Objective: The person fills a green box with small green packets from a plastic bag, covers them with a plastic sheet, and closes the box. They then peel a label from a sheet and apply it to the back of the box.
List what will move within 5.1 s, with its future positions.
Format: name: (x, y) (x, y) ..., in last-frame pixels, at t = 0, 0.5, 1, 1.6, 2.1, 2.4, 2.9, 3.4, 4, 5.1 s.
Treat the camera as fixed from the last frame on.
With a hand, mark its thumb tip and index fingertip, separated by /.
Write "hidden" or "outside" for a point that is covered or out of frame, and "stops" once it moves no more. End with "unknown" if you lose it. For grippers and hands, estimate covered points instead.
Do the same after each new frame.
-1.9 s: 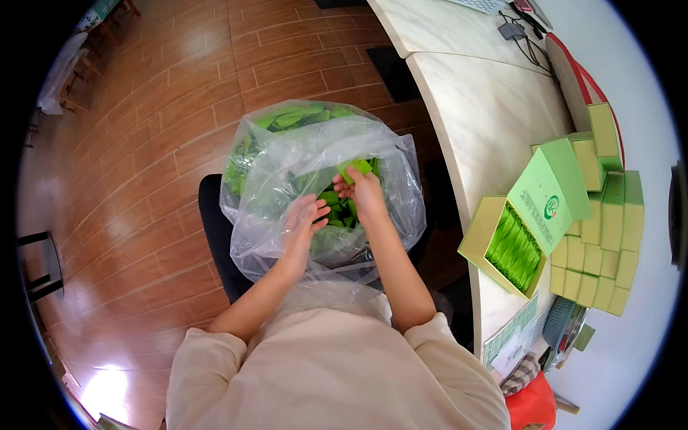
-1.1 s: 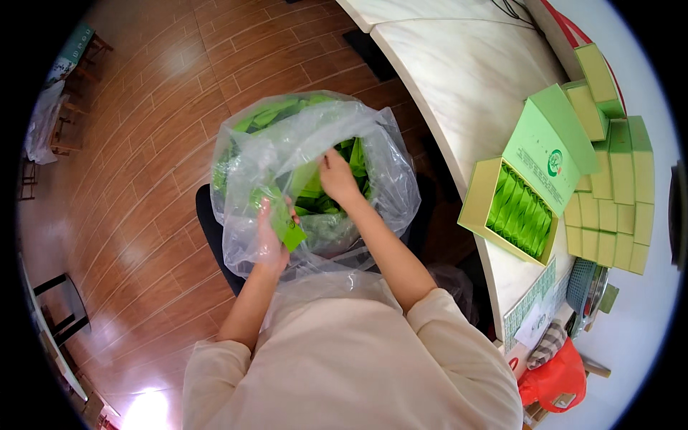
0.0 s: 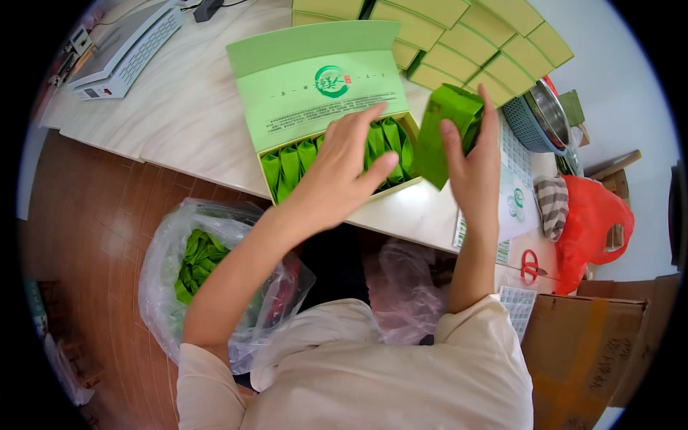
green tea gift box with hinged lid: (328, 134) (328, 134) (328, 134) (328, 134) (328, 134) (328, 134) (328, 134) (328, 134) (328, 134) (336, 155)
bunch of small green packets: (446, 131) (413, 125) (398, 144) (405, 142) (405, 142) (405, 142) (405, 142) hidden hidden hidden
translucent cover sheet with green logo: (514, 201) (514, 201) (514, 201) (514, 194) (485, 153) (361, 184) (317, 162) (339, 161) (332, 167) (338, 165)
left hand: (393, 160)/(383, 109) (395, 147)/(398, 136) (374, 124)/(378, 110) (361, 180)/(361, 138) (350, 163)/(345, 123) (351, 172)/(355, 119) (241, 96)/(255, 109) (264, 195)/(275, 190) (259, 210)/(272, 200) (248, 132)/(239, 116)
right hand: (445, 125)/(480, 88) (415, 122)/(427, 90) (381, 118)/(405, 90) (487, 178)/(501, 174) (506, 161)/(502, 164) (390, 183)/(400, 183) (394, 178)/(394, 174) (430, 168)/(410, 151) (414, 181)/(403, 159) (430, 89)/(414, 85)

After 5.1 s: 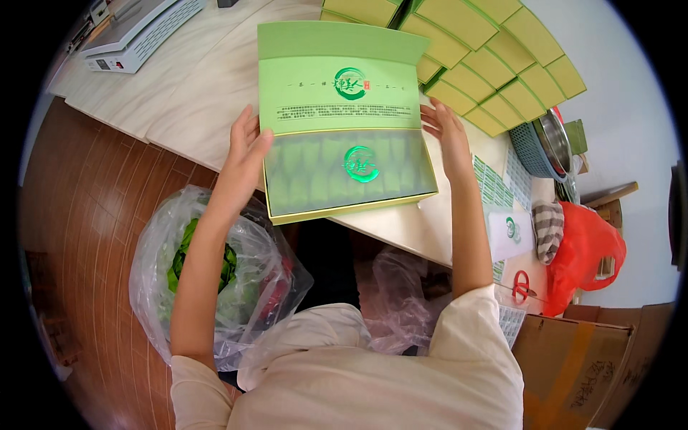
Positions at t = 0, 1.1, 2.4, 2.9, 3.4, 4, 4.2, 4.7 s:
green tea gift box with hinged lid: (346, 159) (340, 175) (331, 125) (333, 125) (334, 131) (317, 117) (321, 117) (308, 111)
left hand: (263, 125)/(252, 108) (304, 232)/(314, 168) (266, 142)/(244, 107) (263, 144)/(241, 108) unknown
right hand: (444, 104)/(428, 99) (391, 214)/(393, 159) (421, 118)/(403, 113) (420, 120)/(404, 113) (422, 119)/(403, 114) (399, 106)/(392, 92) (402, 108)/(395, 91) (388, 99)/(382, 85)

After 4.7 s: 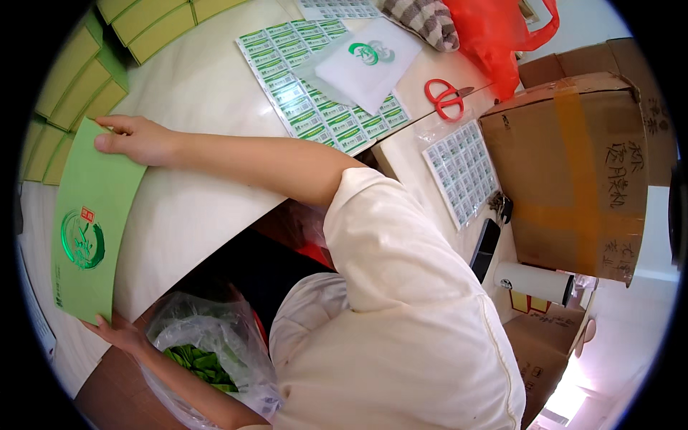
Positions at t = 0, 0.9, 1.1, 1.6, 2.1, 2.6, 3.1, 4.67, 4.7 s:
green tea gift box with hinged lid: (95, 224) (93, 222) (94, 222) (92, 233) (113, 213) (117, 207) (111, 235) (110, 228) (109, 230)
sheet of green labels: (306, 95) (306, 95) (306, 95) (306, 95) (306, 95) (306, 95) (306, 95) (326, 77) (325, 77)
left hand: (93, 311)/(78, 305) (94, 311)/(80, 305) (95, 311)/(80, 304) (103, 323)/(95, 315) (108, 300)/(84, 296) (95, 297)/(83, 294) (111, 320)/(104, 315) (130, 302)/(104, 293) (128, 301)/(101, 292)
right hand: (99, 145)/(100, 124) (98, 146)/(99, 126) (98, 146)/(99, 127) (96, 156)/(100, 137) (122, 120)/(121, 115) (122, 128)/(121, 104) (151, 299)/(112, 318) (294, 89)/(318, 49) (287, 95)/(310, 52)

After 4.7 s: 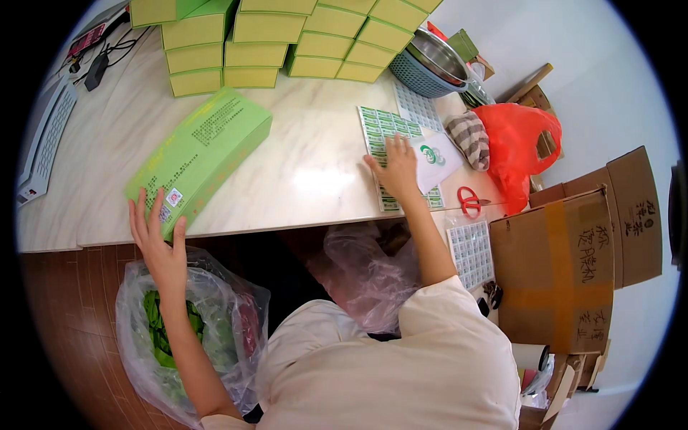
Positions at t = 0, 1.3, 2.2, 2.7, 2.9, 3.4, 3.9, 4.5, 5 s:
green tea gift box with hinged lid: (200, 159) (194, 160) (194, 160) (194, 160) (194, 160) (189, 161) (185, 161) stops
sheet of green labels: (396, 157) (330, 190) (323, 178) (319, 175) (322, 181) stops
small green and white label: hidden hidden (263, 210) (250, 164) (200, 169) (186, 181) stops
left hand: (180, 216)/(160, 190) (282, 223)/(266, 193) (273, 215)/(268, 189) (267, 214)/(259, 199) (199, 214)/(196, 200) (180, 218)/(169, 203) (180, 219)/(170, 204) (214, 214)/(182, 181) (254, 246)/(253, 222)
right hand: (368, 158)/(391, 137) (326, 227)/(313, 207) (279, 206)/(276, 199) (264, 156)/(270, 151) (209, 154)/(216, 149) (194, 169)/(200, 165) (193, 171)/(199, 166) (202, 140)/(214, 146) (194, 182)/(176, 151)

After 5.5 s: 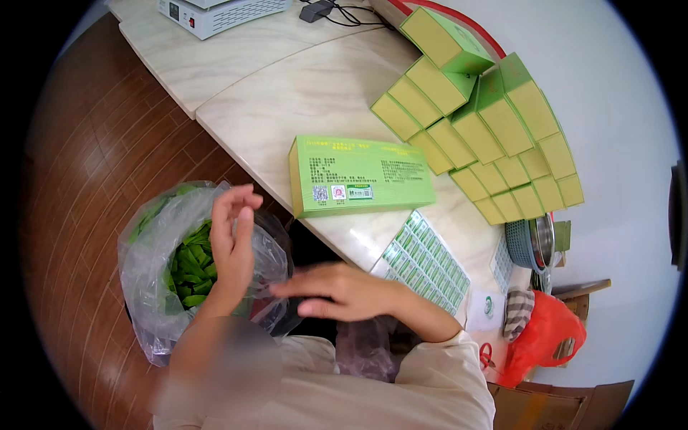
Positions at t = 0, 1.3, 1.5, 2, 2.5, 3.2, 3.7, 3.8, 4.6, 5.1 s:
green tea gift box with hinged lid: (361, 175) (319, 158) (380, 150) (316, 196) (298, 202) (327, 95) (340, 44) (342, 39) (335, 45) (341, 48)
small green and white label: (360, 192) (355, 175) hidden hidden hidden hidden hidden hidden hidden hidden
left hand: (251, 210)/(249, 190) (278, 195)/(273, 185) (295, 203)/(295, 165) (221, 206)/(227, 182) (226, 236)/(210, 190) (214, 235)/(221, 222) (236, 262)/(239, 253) (237, 263)/(239, 254) (234, 276)/(234, 269) (231, 272)/(234, 262)
right hand: (302, 313)/(286, 284) (308, 232)/(330, 193) (380, 209)/(425, 192) (417, 235)/(401, 210) (394, 228)/(384, 208) (377, 115)/(414, 105) (358, 53)/(410, 46) (351, 53)/(398, 37) (322, 67)/(329, 44) (339, 160)/(337, 142)

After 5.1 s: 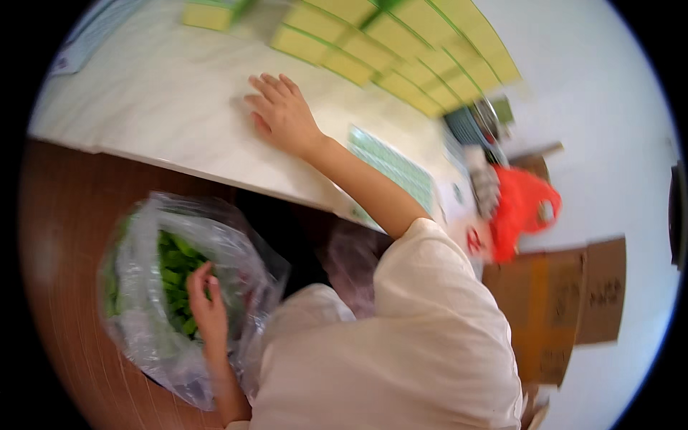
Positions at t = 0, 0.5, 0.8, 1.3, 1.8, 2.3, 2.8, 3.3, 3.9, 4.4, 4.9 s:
sheet of green labels: (391, 174) (391, 174) (391, 174) (391, 174) (391, 174) (391, 174) (391, 174) (391, 174) (391, 174) (365, 157) (380, 157)
stack of QR sticker sheets in clear sleeve: (476, 295) (476, 295) (473, 293) (527, 288) (348, 236) (295, 206) (234, 130) stops
single QR sticker sheet: (455, 156) (455, 156) (455, 156) (455, 156) (455, 156) (455, 156) (455, 156) (454, 151) (361, 164) (389, 202) (381, 205)
left hand: (211, 278)/(209, 266) (250, 281)/(247, 263) (270, 291)/(270, 273) (294, 287)/(296, 270) (309, 269)/(294, 234) (276, 234)/(262, 188) (196, 117)/(194, 102) (160, 104)/(160, 86) (347, 183)/(342, 174) (351, 201)/(354, 165) (328, 179)/(326, 175)
right hand: (267, 112)/(259, 95) (471, 266)/(480, 266) (460, 282)/(465, 288) (510, 259)/(508, 250) (414, 201)/(387, 182) (366, 201)/(314, 205) (395, 184)/(387, 189) (444, 162)/(446, 162) (369, 229)/(373, 205) (415, 194)/(414, 187) (414, 193)/(412, 187)

